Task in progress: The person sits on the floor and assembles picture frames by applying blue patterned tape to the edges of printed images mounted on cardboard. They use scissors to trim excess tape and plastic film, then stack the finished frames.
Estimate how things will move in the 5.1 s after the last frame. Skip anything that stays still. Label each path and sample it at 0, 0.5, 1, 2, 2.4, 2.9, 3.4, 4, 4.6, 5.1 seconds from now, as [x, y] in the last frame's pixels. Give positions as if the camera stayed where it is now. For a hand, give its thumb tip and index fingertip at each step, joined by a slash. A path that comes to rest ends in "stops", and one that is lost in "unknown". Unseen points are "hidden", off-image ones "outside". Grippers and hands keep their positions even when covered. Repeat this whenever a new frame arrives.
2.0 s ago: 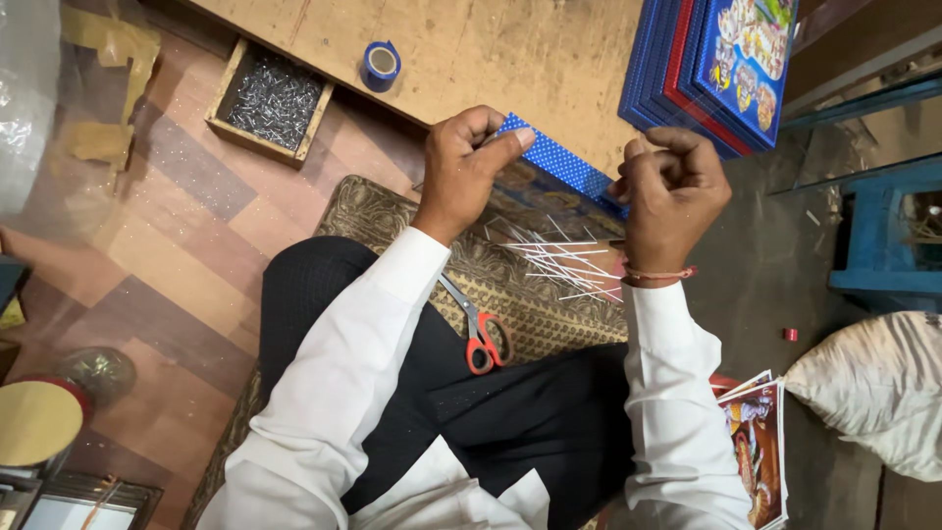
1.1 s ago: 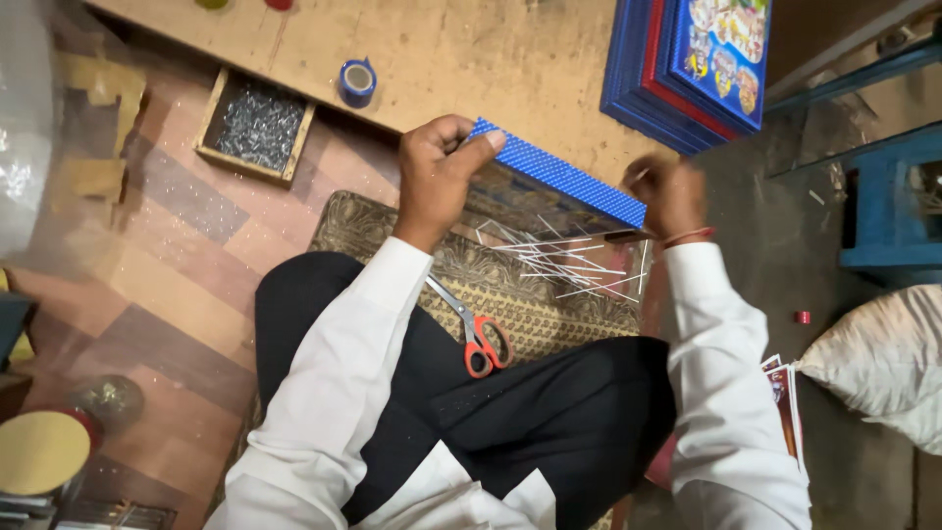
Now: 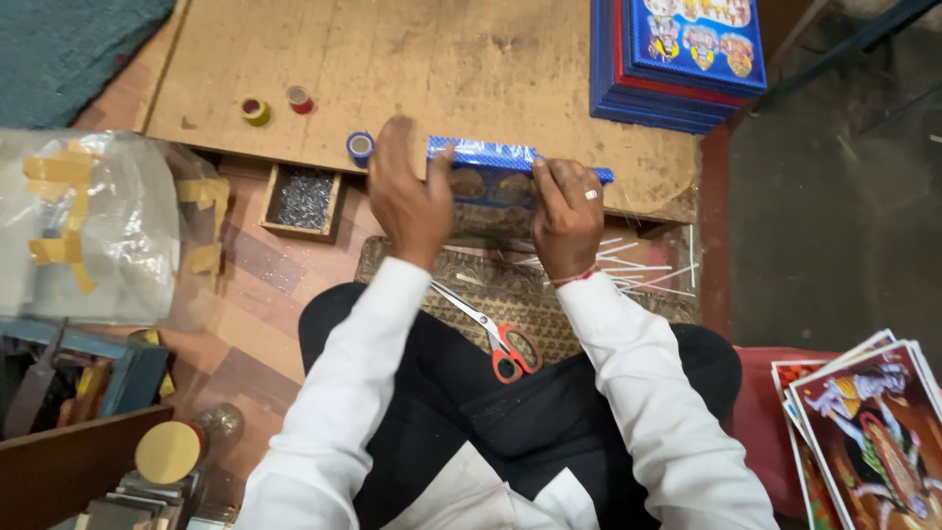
blue-edged deity picture panel: [500, 191] [515, 208] [507, 207] [526, 213] [509, 224] [506, 234] [515, 238] [509, 243] stops
left hand: [442, 145]/[409, 122] [499, 180]/[511, 172] [443, 183]/[443, 170] [511, 186]/[510, 173] [510, 198]/[515, 181] [514, 212]/[518, 191] [508, 228]/[522, 203] [521, 201]/[524, 188] [527, 198]/[512, 189] [512, 167]/[516, 160]
right hand: [542, 180]/[537, 160] [533, 183]/[536, 173] [578, 198]/[580, 191] [597, 196]/[602, 204] [476, 261]/[499, 255] [468, 279]/[494, 268] [480, 288]/[493, 282] [534, 234]/[550, 216] [544, 230]/[542, 208] [539, 226]/[531, 203]

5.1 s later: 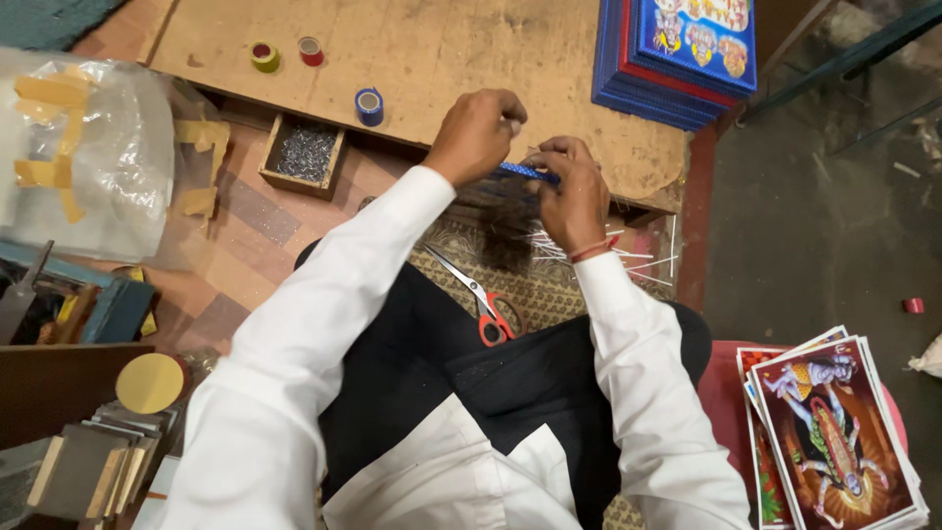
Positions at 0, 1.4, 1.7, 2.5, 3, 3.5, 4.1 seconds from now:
blue-edged deity picture panel: [503, 197] [518, 176] [557, 126] [496, 117] [490, 114] stops
blue patterned tape roll: [369, 106] [369, 106] [369, 106] [369, 106] [369, 106] [374, 101] [501, 193]
left hand: [515, 123]/[520, 117] [461, 115]/[455, 100] [437, 50]/[407, 25] [422, 147]/[434, 156] [404, 145]/[378, 148] [380, 113]/[378, 92] [495, 205]/[494, 192]
right hand: [536, 187]/[531, 162] [593, 165]/[591, 156] [684, 130]/[676, 130] [622, 192]/[628, 183] [585, 182]/[600, 168] [552, 192]/[561, 174] [533, 192]/[519, 181]

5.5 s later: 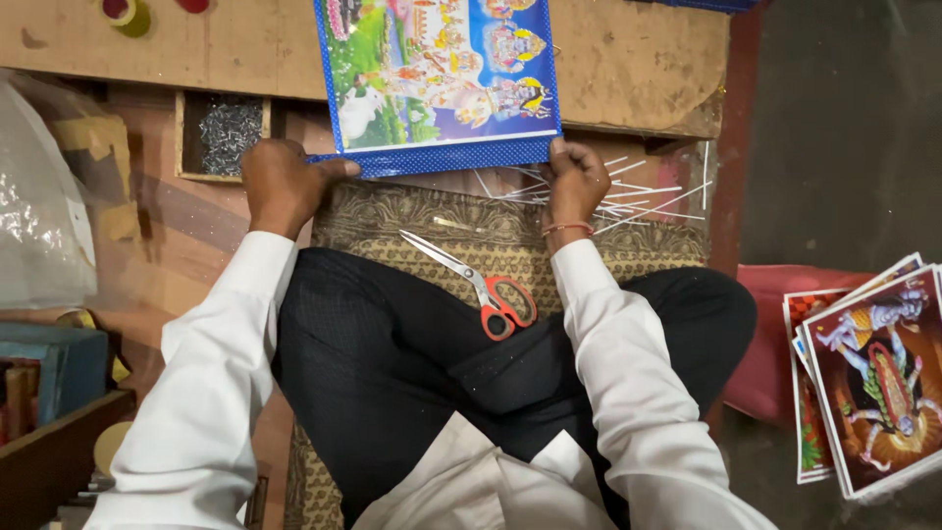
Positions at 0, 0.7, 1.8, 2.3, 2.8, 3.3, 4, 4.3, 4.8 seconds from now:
left hand: [352, 170]/[306, 183] [348, 161]/[338, 151] [349, 152]/[338, 142] [348, 152]/[338, 143] [348, 152]/[341, 145] [346, 152]/[339, 148] [345, 149]/[338, 147] [343, 147]/[340, 143] [335, 146]/[337, 145]
right hand: [558, 139]/[559, 144] [563, 134]/[564, 143] [569, 125]/[568, 137] [569, 125]/[570, 138] [569, 126]/[570, 140] [566, 127]/[567, 140] [532, 119]/[553, 101] [370, 204]/[360, 135] [529, 143]/[561, 117]

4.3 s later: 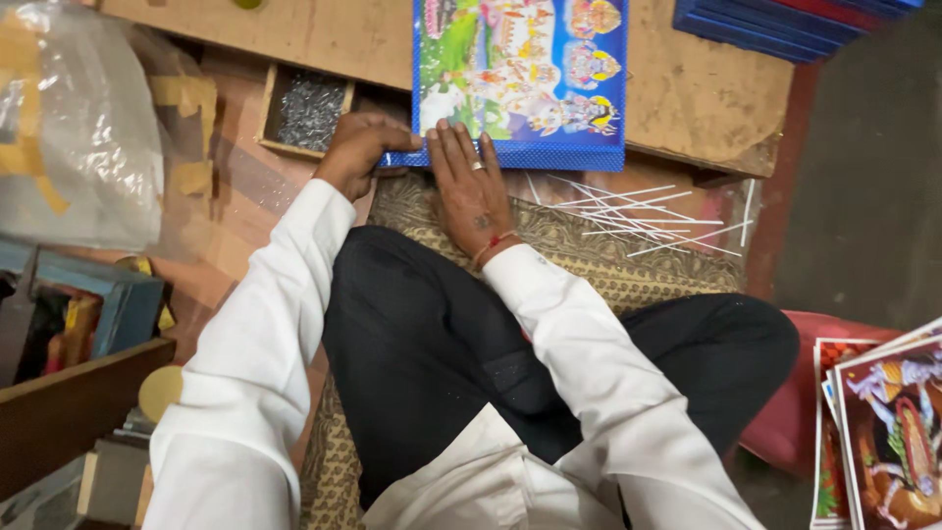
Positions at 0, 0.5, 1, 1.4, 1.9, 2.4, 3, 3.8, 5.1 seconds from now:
blue-edged deity picture panel: [520, 66] [520, 66] [520, 66] [520, 66] [520, 66] [520, 66] [520, 66] [520, 66] [605, 36]
blue patterned tape roll: [380, 158] [388, 158] [392, 169] [394, 165] [411, 167] [417, 176] [430, 182] [424, 187] [353, 44]
orange-handled scissors: [520, 280] [520, 280] [520, 280] [517, 280] [488, 278] [473, 251] [472, 248] [466, 256] [530, 294]
left hand: [413, 138]/[409, 135] [404, 137]/[406, 137] [413, 140]/[413, 139] [415, 131]/[418, 135] [430, 138]/[432, 137] [438, 158]/[444, 129] [449, 163]/[454, 135] [437, 170]/[450, 140] [490, 148]/[416, 83]
right hand: [428, 196]/[433, 129] [587, 159]/[621, 139] [617, 167]/[639, 147] [529, 317]/[541, 297] [502, 291]/[480, 293] [490, 256]/[465, 266] [480, 262]/[467, 261] [469, 267]/[469, 279] [616, 145]/[628, 113]

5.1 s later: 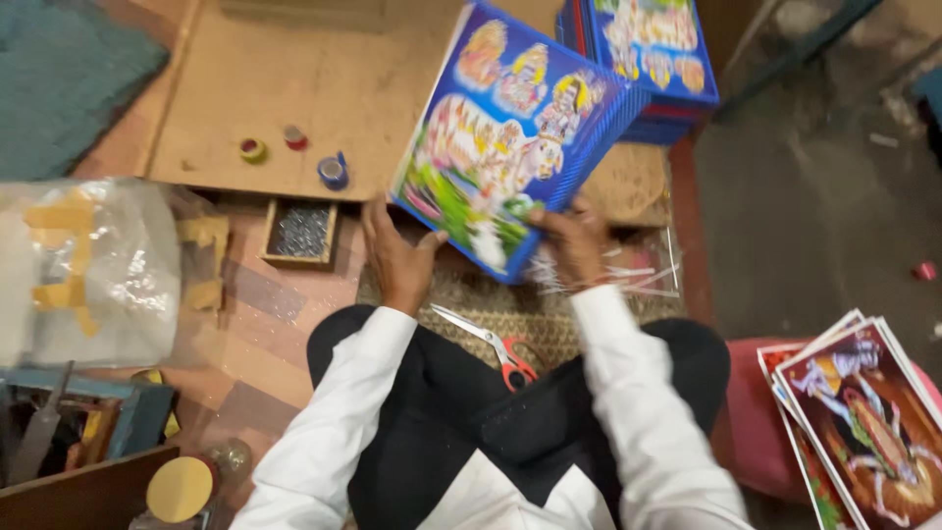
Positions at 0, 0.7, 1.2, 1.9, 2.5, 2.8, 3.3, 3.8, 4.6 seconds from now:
blue-edged deity picture panel: [512, 144] [476, 232] [503, 236] [507, 244] [483, 231] [483, 235] [491, 234] [495, 235] [488, 249]
left hand: [444, 229]/[383, 192] [431, 209]/[420, 204] [425, 207]/[421, 208] [429, 196]/[423, 211] [435, 192]/[424, 211] [433, 188]/[427, 202] [433, 185]/[426, 195] [430, 190]/[422, 198] [408, 194]/[404, 196]
right hand: [533, 210]/[537, 188] [534, 236]/[528, 215] [592, 227]/[592, 231] [600, 220]/[603, 223] [513, 205]/[529, 213] [515, 201]/[529, 210] [506, 202]/[505, 179] [570, 243]/[555, 214] [554, 241]/[557, 225]

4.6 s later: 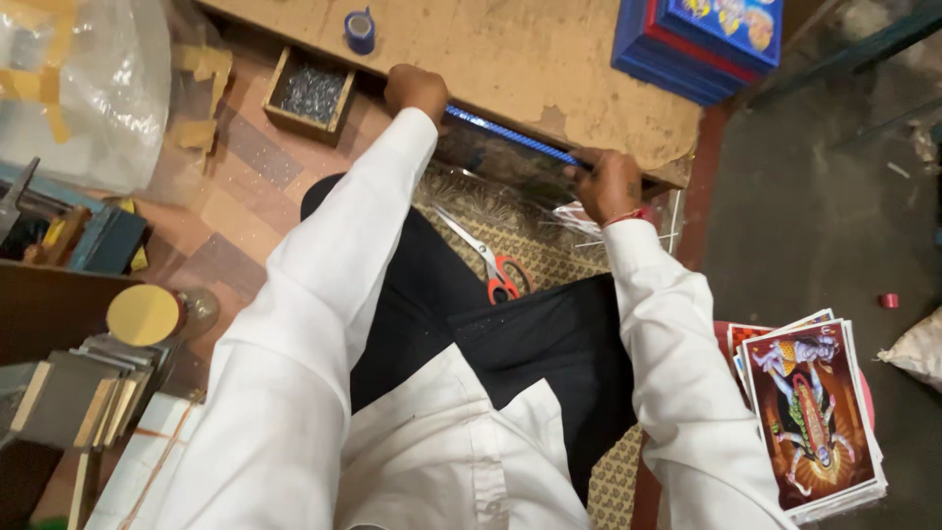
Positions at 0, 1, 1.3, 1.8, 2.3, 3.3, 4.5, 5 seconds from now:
blue-edged deity picture panel: [500, 159] [518, 153] [517, 150] [519, 146] [519, 104] [503, 78] stops
left hand: [433, 77]/[427, 78] [472, 91]/[441, 58] [460, 73]/[440, 69] [449, 71]/[440, 53] outside [435, 132]/[415, 94] [458, 178]/[459, 156] [407, 137]/[402, 119]
right hand: [566, 169]/[574, 153] [582, 155]/[612, 140] [590, 129]/[620, 138] [621, 141]/[603, 140] [640, 118]/[622, 124] [567, 156]/[557, 154] [661, 210]/[669, 202] [529, 226]/[528, 207]

